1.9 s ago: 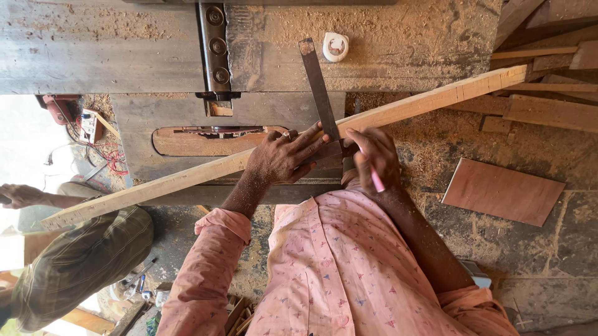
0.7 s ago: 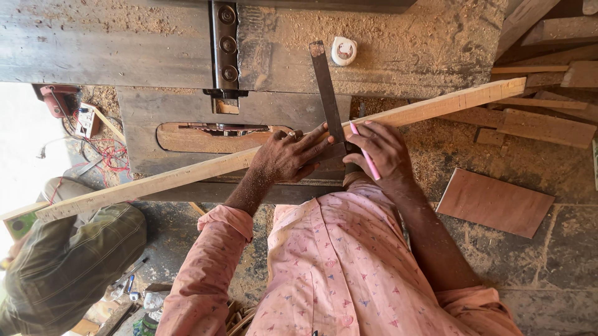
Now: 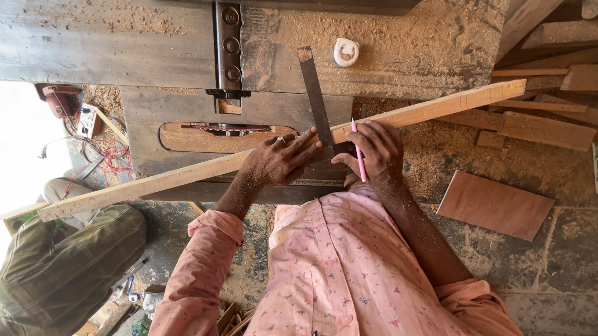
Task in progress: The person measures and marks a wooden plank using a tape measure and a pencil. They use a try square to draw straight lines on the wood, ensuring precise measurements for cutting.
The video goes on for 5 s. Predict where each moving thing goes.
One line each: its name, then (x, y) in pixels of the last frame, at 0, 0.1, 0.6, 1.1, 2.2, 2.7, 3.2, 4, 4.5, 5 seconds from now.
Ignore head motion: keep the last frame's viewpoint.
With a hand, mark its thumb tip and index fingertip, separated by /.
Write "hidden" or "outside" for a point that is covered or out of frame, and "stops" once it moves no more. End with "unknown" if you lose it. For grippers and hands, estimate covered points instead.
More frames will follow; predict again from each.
long wooden plank: (285, 149) (285, 149) (287, 149) (288, 147) (285, 146) (276, 147) (292, 161) (277, 170) (278, 166) (280, 163)
metal try square: (318, 106) (318, 106) (316, 106) (319, 104) (318, 103) (317, 101) (250, 145) (248, 156) (244, 152) (244, 152)
pink pencil: (359, 150) (359, 150) (359, 149) (360, 149) (349, 154) (372, 154) (355, 151) (319, 164) (306, 163) (307, 161)
left hand: (308, 170)/(320, 140) (306, 170)/(319, 141) (307, 169)/(320, 141) (309, 167)/(323, 140) (309, 166)/(323, 139) (309, 162)/(314, 137) (271, 190)/(274, 181) (269, 182)/(275, 173) stops
right hand: (331, 160)/(351, 134) (330, 159)/(353, 134) (329, 160)/(352, 134) (331, 159)/(353, 132) (336, 147)/(338, 134) (351, 142)/(350, 132) (338, 155)/(338, 138) (310, 176)/(303, 162) (307, 183)/(290, 165) (305, 178)/(290, 164)

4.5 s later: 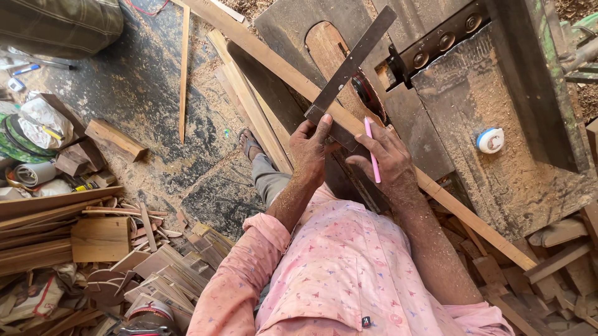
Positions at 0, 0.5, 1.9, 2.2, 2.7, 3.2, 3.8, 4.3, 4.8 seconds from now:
long wooden plank: (349, 122) (353, 122) (347, 109) stops
metal try square: (342, 77) (340, 76) (340, 67) (339, 65) (332, 75) (327, 64) stops
pink pencil: (372, 150) (371, 149) (330, 75) (326, 69) (346, 48) (364, 74) (358, 82) (352, 84) (352, 85)
left hand: (325, 118)/(329, 119) (325, 116)/(330, 121) (329, 114)/(332, 118) (328, 112)/(331, 117) (327, 112)/(329, 116) (317, 103)/(322, 110) (313, 102)/(318, 106) stops
right hand: (348, 160)/(360, 135) (347, 155)/(358, 134) (310, 92)/(314, 84) (310, 89)/(314, 84) (326, 62)/(331, 62) (339, 83)/(343, 76) (335, 89)/(338, 81) (331, 92)/(332, 80) (331, 92)/(333, 82)

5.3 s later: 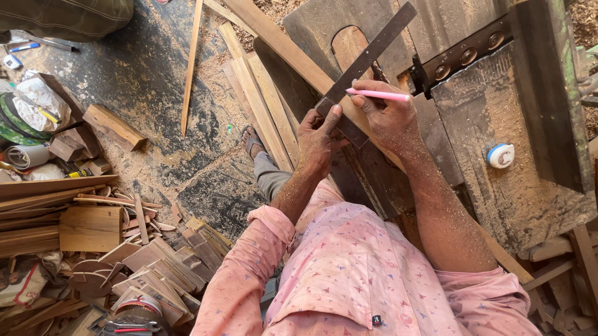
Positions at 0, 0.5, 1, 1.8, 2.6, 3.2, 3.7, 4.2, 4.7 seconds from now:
long wooden plank: (357, 115) (357, 113) (358, 111) (355, 133) (355, 133) (355, 133) (355, 133) (370, 139) (370, 142)
metal try square: (355, 72) (363, 64) (365, 61) (372, 174) (469, 131) (483, 117) stops
pink pencil: (378, 94) (347, 65) (347, 59) (451, 222) (493, 196) (506, 181) stops
white and blue tape measure: (501, 156) (501, 156) (501, 156) (501, 156) (501, 156) (481, 187) (414, 198) (464, 221) (467, 217)
left hand: (335, 108)/(336, 109) (337, 109)/(338, 112) (338, 108)/(337, 112) (400, 194)/(394, 179) (508, 113)/(515, 105) (401, 192)/(400, 174) (367, 160)/(367, 151) (359, 94)/(351, 85) (353, 89)/(347, 85)
right hand: (353, 98)/(355, 85) (331, 87)/(335, 81) (333, 82)/(336, 78) (443, 218)/(465, 218) (505, 210)/(525, 210) (476, 191)/(494, 179) (410, 196)/(415, 187) (449, 207)/(453, 206) (450, 205)/(454, 203)

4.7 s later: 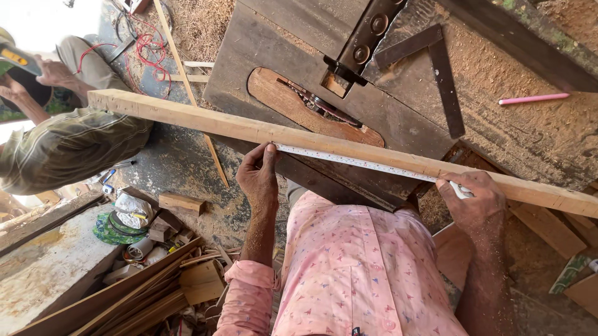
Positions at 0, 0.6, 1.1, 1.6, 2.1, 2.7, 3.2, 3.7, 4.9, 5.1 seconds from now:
long wooden plank: (348, 149) (332, 141) (336, 140) (345, 138) (359, 139) (375, 152) (380, 157) (378, 151) (379, 158) (379, 157)
white and blue tape measure: (460, 189) (455, 178) (452, 173) (449, 173) (447, 171) (498, 214) outside (593, 226) outside outside
left hand: (270, 147)/(268, 143) (267, 138)/(265, 136) (266, 136)/(263, 134) (263, 132)/(263, 130) (262, 127)/(260, 123) (318, 155)/(317, 142) (454, 177)/(451, 172) (448, 174)/(450, 168) (451, 176)/(454, 169) (450, 175)/(455, 167)
right hand: (440, 181)/(447, 175) (434, 175)/(443, 171) (432, 171)/(441, 167) (430, 171)/(437, 169) (430, 166)/(438, 169) (468, 201)/(474, 196) (560, 225)/(566, 220) (550, 211)/(558, 205) (553, 202)/(562, 200) (556, 200)/(565, 198)

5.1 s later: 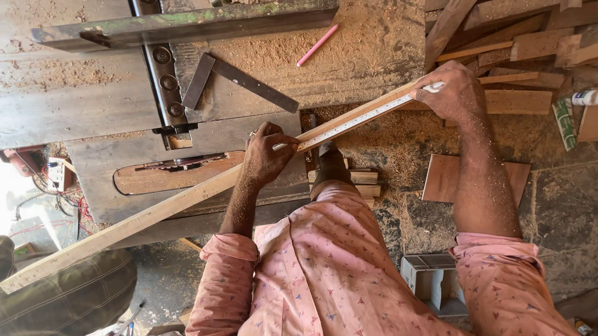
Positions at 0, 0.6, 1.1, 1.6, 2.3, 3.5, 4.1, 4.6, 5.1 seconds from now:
long wooden plank: (247, 172) (242, 177) (200, 201) (203, 199) (205, 194) (229, 184) (241, 167) stops
white and blue tape measure: (434, 88) (385, 115) (222, 201) (192, 212) (186, 211) (182, 208) (186, 206) (257, 202) (312, 154)
left hand: (295, 148)/(296, 140) (250, 170)/(248, 166) (125, 281)/(120, 275) (92, 282)/(91, 279) (97, 274)/(99, 270) (90, 263)/(95, 263) (89, 260)/(96, 259) (240, 222)/(238, 211) (188, 228)/(176, 222)
right hand: (414, 97)/(421, 90) (379, 118)/(388, 109) (213, 211)/(220, 199) (178, 212)/(192, 201) (176, 218)/(186, 209) (178, 209)/(189, 202) (173, 214)/(187, 206) (244, 210)/(245, 205) (299, 160)/(298, 156)

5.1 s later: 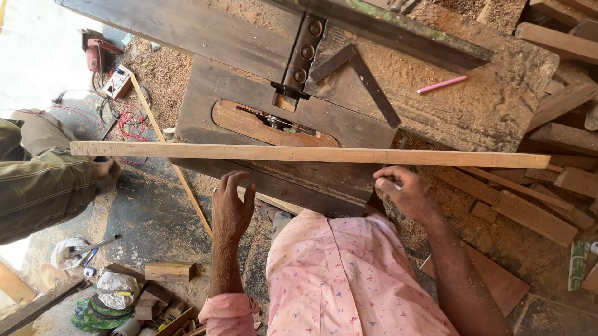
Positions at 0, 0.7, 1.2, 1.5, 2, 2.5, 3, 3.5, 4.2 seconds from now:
long wooden plank: (313, 154) (313, 146) (306, 145) (304, 149) (303, 145) (308, 144) (306, 146) (309, 146) (275, 154)
metal try square: (366, 75) (366, 75) (366, 75) (351, 71) (369, 78) (399, 85) (370, 70) (375, 71) (375, 71)
white and blue tape measure: (394, 184) (415, 157) (412, 145) (410, 137) (407, 122) (449, 129) hidden hidden hidden
left hand: (254, 184)/(246, 173) (269, 152)/(260, 135) (267, 156)/(257, 138) (262, 161)/(256, 143) (256, 148)/(258, 138) (265, 152)/(261, 133) (267, 153)/(260, 134) (265, 152)/(261, 136) (236, 157)/(232, 135)
right hand: (382, 182)/(378, 179) (406, 160)/(416, 144) (374, 111)/(388, 106) (363, 112)/(378, 109) (383, 103)/(374, 102) (419, 114)/(413, 109) (392, 94)/(401, 95) (395, 165)/(404, 134) (362, 190)/(379, 179)

